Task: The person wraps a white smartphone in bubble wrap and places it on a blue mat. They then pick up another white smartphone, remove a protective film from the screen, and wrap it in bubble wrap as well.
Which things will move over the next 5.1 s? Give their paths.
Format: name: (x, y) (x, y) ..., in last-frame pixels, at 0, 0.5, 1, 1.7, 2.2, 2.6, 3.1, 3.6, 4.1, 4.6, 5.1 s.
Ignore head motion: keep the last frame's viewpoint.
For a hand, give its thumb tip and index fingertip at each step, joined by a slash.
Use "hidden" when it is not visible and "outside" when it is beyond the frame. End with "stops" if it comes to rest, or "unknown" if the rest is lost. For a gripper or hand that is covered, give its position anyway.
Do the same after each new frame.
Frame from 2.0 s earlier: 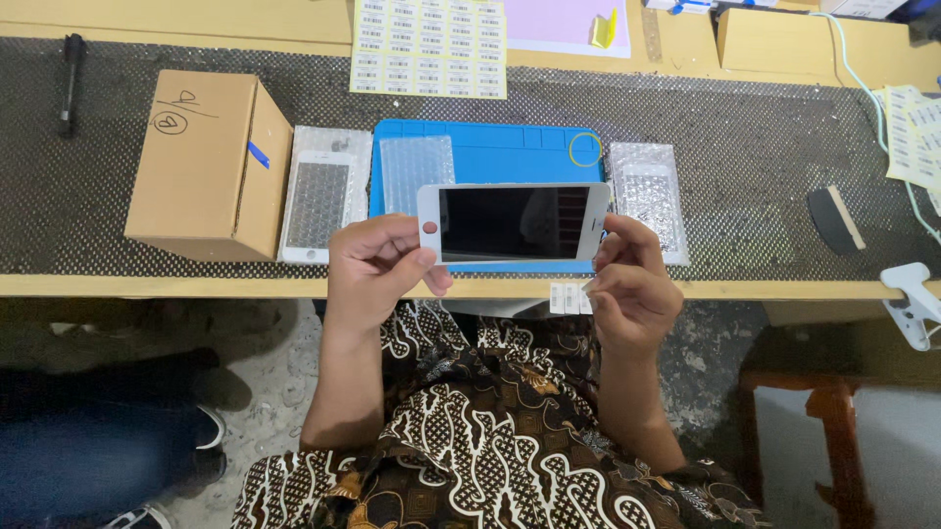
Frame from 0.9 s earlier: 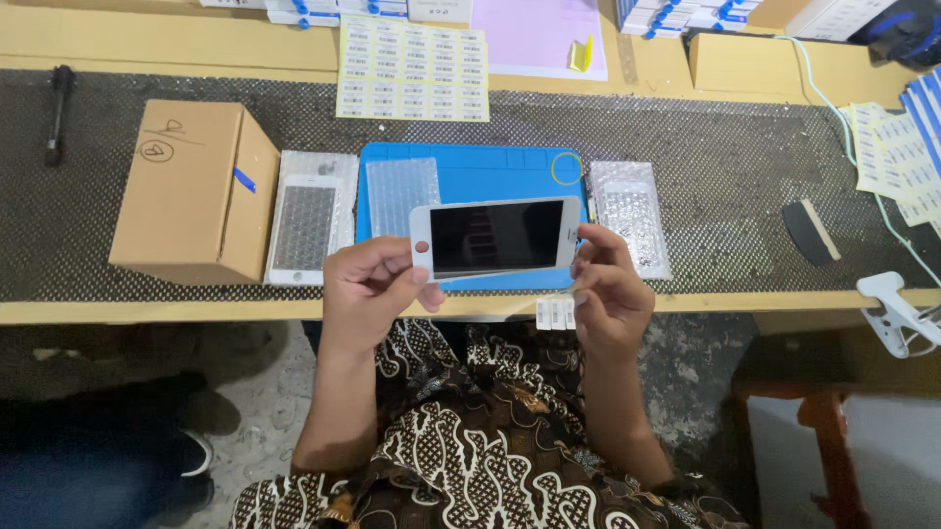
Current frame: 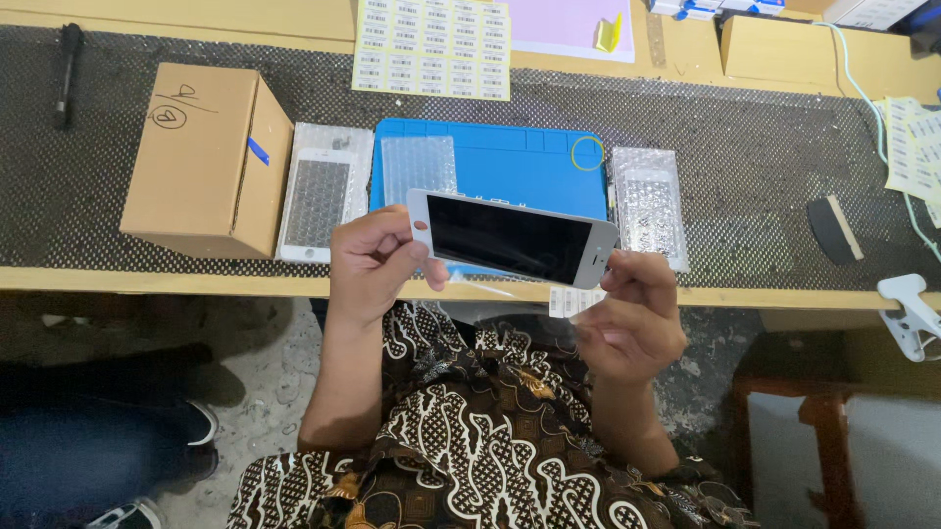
white smartphone screen assembly: (510, 238) (513, 240) (514, 232) (512, 216) (513, 217) (514, 213) (518, 219) (518, 228) (512, 234) stops
clear protective film: (503, 297) (505, 301) (505, 292) (510, 267) (511, 268) (510, 266) (514, 274) (513, 281) (503, 292) stops
left hand: (420, 243)/(420, 229) (421, 247)/(424, 229) (423, 251)/(423, 229) (433, 251)/(434, 226) (436, 251)/(437, 226) (442, 245)/(444, 223) (447, 248)/(447, 222) (432, 252)/(434, 231) (424, 251)/(427, 234) stops
right hand: (573, 325)/(583, 321) (579, 321)/(587, 316) (585, 306)/(587, 304) (591, 278)/(589, 276) (591, 278)/(590, 275) (592, 276)/(593, 275) (593, 278)/(594, 276) (591, 291)/(594, 290) (579, 305)/(585, 305) stops

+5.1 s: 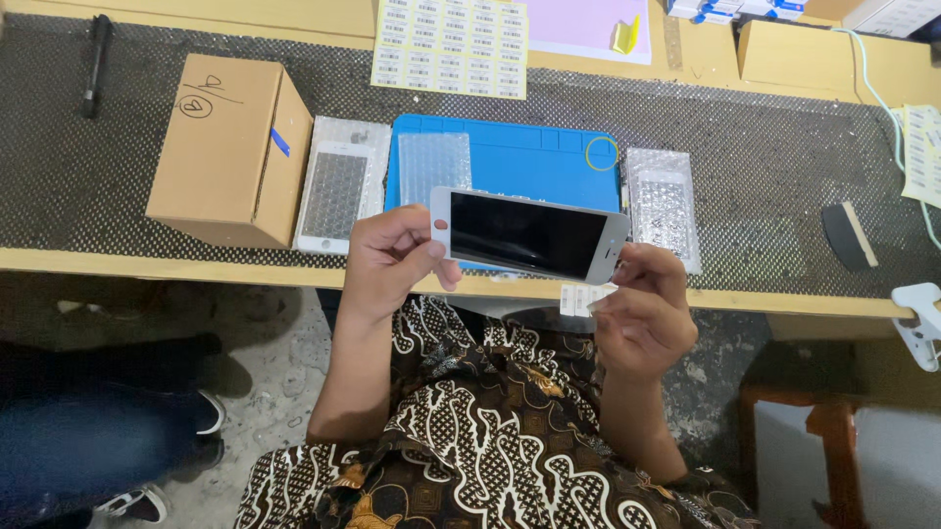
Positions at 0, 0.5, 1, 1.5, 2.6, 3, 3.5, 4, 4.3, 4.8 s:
white smartphone screen assembly: (528, 235) (527, 234) (527, 234) (528, 233) (524, 219) (526, 217) (530, 213) (528, 204) (528, 200) (554, 182)
clear protective film: (518, 292) (516, 291) (517, 291) (517, 290) (520, 270) (522, 267) (528, 225) (527, 221) (516, 255) (531, 259)
left hand: (437, 247)/(440, 230) (435, 247)/(438, 230) (436, 247)/(440, 229) (438, 246)/(442, 228) (443, 248)/(448, 224) (443, 245)/(446, 222) (452, 235)/(457, 211) (450, 228)/(455, 205) (444, 219)/(451, 204) (450, 196)/(452, 181)
right hand: (595, 306)/(601, 306) (591, 303)/(599, 305) (590, 305)/(600, 302) (594, 300)/(602, 302) (602, 280)/(602, 279) (607, 274)/(605, 272) (614, 240)/(616, 242) (609, 236)/(612, 235) (598, 279)/(601, 279) (609, 305)/(616, 298)

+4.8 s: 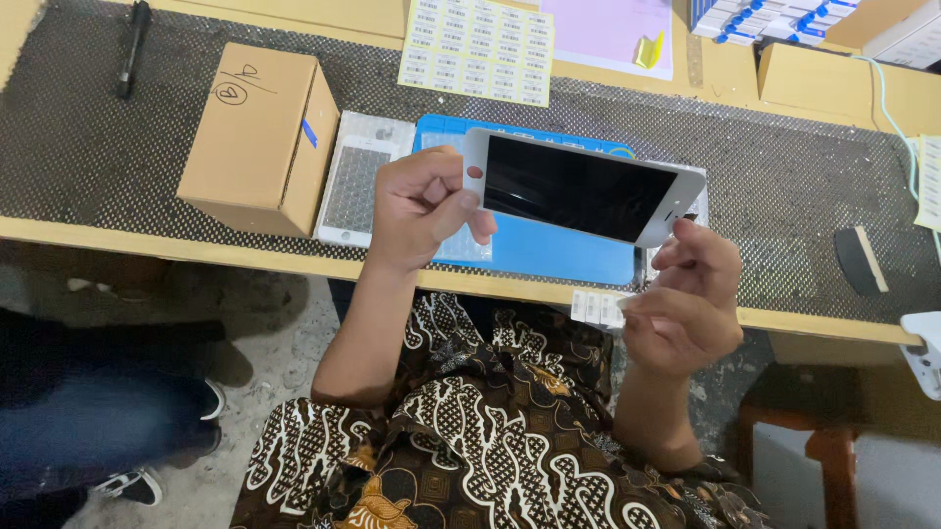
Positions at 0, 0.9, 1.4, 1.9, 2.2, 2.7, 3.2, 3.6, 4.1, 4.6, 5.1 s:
white smartphone screen assembly: (579, 188) (584, 187) (552, 160) (552, 200) (562, 210) (563, 203) (559, 188) (561, 184) (571, 184) (572, 187) (580, 185)
left hand: (476, 195)/(479, 181) (472, 195)/(474, 179) (466, 182)/(466, 165) (462, 214)/(461, 195) (464, 220)/(465, 205) (465, 217)/(466, 200) (461, 213)/(459, 187) (465, 208)/(465, 186) (475, 214)/(477, 189) (480, 215)/(476, 194) (495, 218)/(498, 200)
right hand: (626, 311)/(632, 305) (633, 312)/(638, 307) (701, 251)/(807, 203) (649, 258)/(690, 206) (663, 244)/(671, 219) (665, 239)/(698, 237) (658, 218)/(681, 216) (662, 209)/(683, 214) (663, 202)/(689, 187) (656, 197)/(695, 189) (655, 182)/(691, 188)

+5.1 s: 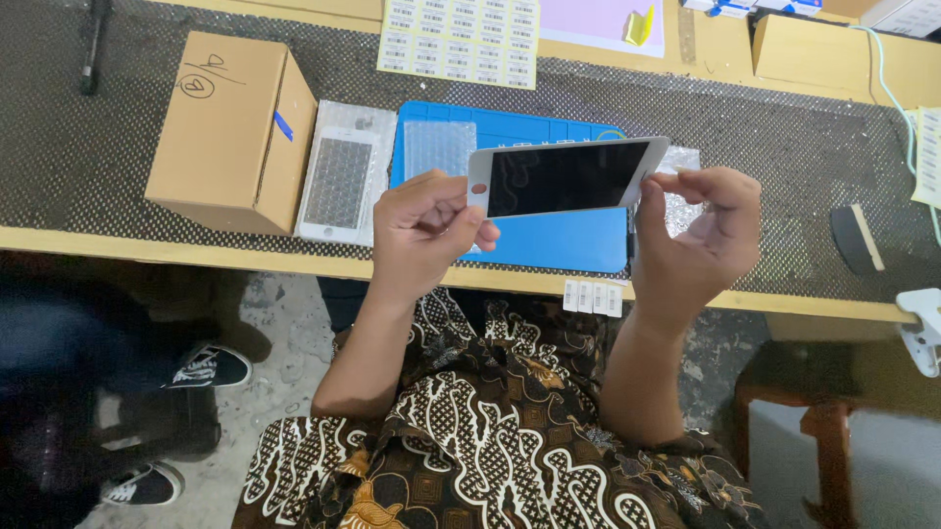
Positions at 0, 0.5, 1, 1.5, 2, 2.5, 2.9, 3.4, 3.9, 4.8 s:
white smartphone screen assembly: (568, 176) (553, 185) (561, 183) (559, 182) (564, 179) (547, 168) (583, 153) (590, 191) (571, 197) (505, 181)
clear protective film: hidden (549, 199) (534, 251) hidden hidden hidden hidden hidden hidden hidden
left hand: (480, 213)/(483, 194) (464, 203)/(463, 175) (469, 203)/(468, 177) (476, 205)/(481, 186) (483, 210)/(488, 185) (465, 209)/(462, 179) (510, 223)/(511, 192) (490, 223)/(526, 194) (522, 229)/(532, 205) (485, 207)/(503, 169)
right hand: (645, 170)/(683, 176) (597, 223)/(605, 252) (580, 307)/(605, 314) (683, 210)/(713, 218) (501, 314)/(513, 225) (682, 208)/(690, 183) (571, 221)/(563, 187) (597, 215)/(592, 211) (579, 220)/(569, 197) (527, 238)/(530, 205)

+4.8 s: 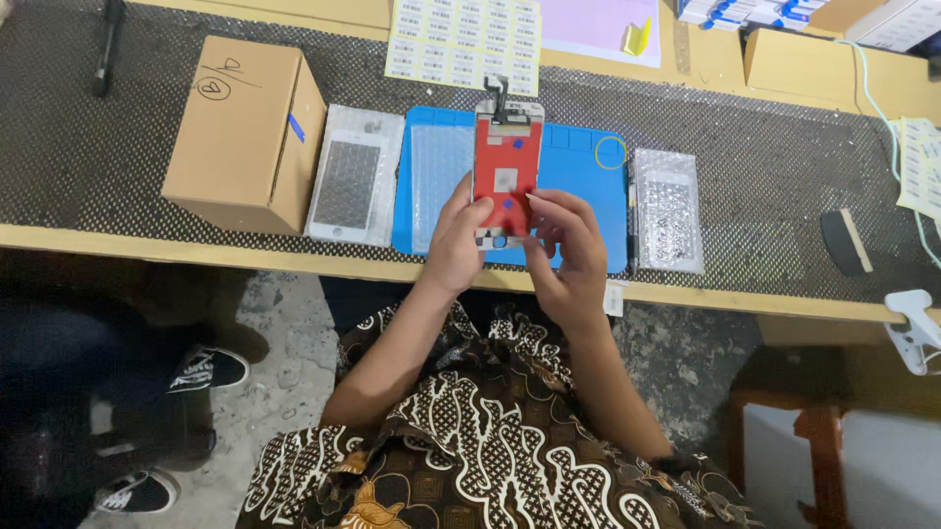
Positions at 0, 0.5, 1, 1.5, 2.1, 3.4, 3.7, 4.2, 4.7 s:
white smartphone screen assembly: (507, 176) (537, 206) (563, 245) (579, 278) (582, 299) (580, 305) (577, 298) stops
left hand: (488, 202)/(505, 165) (508, 230)/(531, 193) (530, 274)/(568, 236) (544, 323)/(581, 259) (537, 340)/(590, 278) (534, 346)/(582, 303) (523, 337)/(580, 301) (528, 340)/(589, 284) (525, 335)/(582, 284)
right hand: (529, 232)/(532, 199) (562, 226)/(573, 188) (594, 254)/(608, 190) (630, 255)/(630, 201) (640, 282)/(639, 232) (619, 295)/(620, 250) (644, 283)/(636, 230) (629, 270)/(636, 219) (612, 294)/(613, 260)

